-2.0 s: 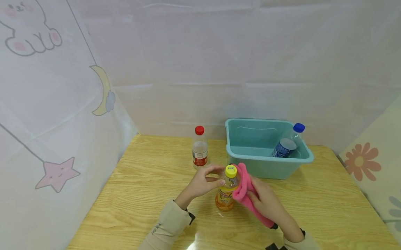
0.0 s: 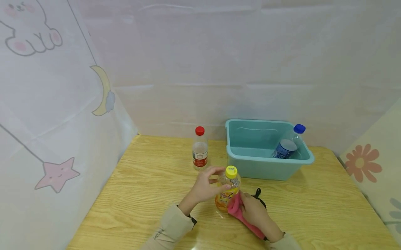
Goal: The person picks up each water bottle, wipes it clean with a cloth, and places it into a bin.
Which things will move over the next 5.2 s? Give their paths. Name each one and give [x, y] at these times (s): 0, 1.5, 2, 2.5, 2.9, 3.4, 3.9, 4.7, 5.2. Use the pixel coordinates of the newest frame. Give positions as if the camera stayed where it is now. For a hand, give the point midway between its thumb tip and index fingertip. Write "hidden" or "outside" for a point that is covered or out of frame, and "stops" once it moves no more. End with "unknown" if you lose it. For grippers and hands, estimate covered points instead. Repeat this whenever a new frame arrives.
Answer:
pink cloth with black trim: [244, 215] [257, 200] [256, 197] [251, 196] [251, 198] [250, 201] [247, 209] [245, 213] [252, 205]
right hand: [243, 200] [260, 188] [259, 184] [252, 185] [251, 188] [249, 190] [245, 192] [244, 196] [253, 192]

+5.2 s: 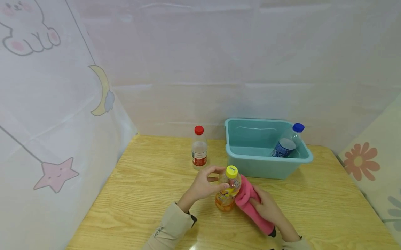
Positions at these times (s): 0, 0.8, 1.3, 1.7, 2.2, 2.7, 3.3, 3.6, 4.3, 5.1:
pink cloth with black trim: [251, 204] [253, 190] [252, 189] [251, 190] [249, 194] [248, 198] [245, 205] [245, 210] [244, 211] [255, 198]
right hand: [252, 191] [260, 181] [257, 180] [255, 181] [251, 184] [249, 187] [245, 190] [244, 193] [244, 196] [260, 189]

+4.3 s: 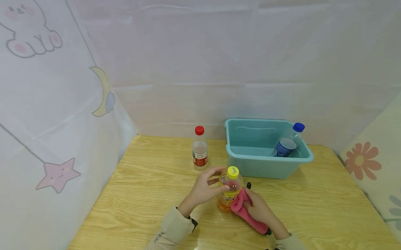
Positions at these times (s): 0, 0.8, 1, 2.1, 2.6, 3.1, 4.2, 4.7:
pink cloth with black trim: [245, 211] [255, 197] [254, 194] [250, 190] [247, 190] [246, 196] [243, 209] [243, 210]
right hand: [244, 196] [261, 189] [261, 186] [255, 185] [252, 183] [249, 185] [242, 192] [242, 192]

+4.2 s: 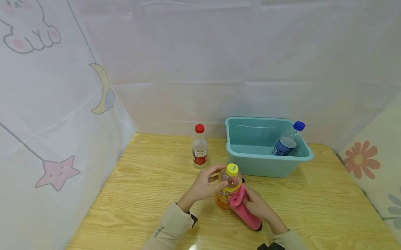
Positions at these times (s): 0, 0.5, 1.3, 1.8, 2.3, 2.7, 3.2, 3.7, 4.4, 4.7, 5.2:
pink cloth with black trim: [243, 208] [242, 208] [250, 203] [254, 199] [255, 195] [257, 190] [257, 185] [254, 183] [249, 184] [248, 187] [246, 195]
right hand: [242, 190] [242, 191] [253, 191] [259, 187] [263, 186] [267, 185] [268, 181] [261, 178] [255, 181] [252, 182] [247, 185]

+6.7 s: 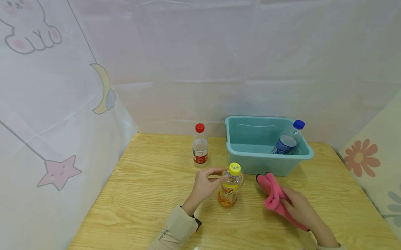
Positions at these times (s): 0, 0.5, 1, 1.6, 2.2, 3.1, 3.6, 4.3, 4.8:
yellow-capped bottle with orange label: [231, 187] [231, 187] [231, 187] [231, 187] [231, 187] [232, 187] [236, 175] [244, 151] [254, 129]
pink cloth with black trim: [278, 200] [272, 209] [271, 212] [275, 212] stops
left hand: [230, 173] [230, 173] [230, 174] [230, 173] [230, 174] [238, 178] [242, 166] [248, 140] [257, 118]
right hand: [282, 194] [272, 201] [267, 200] [300, 168] [308, 155] [304, 154] stops

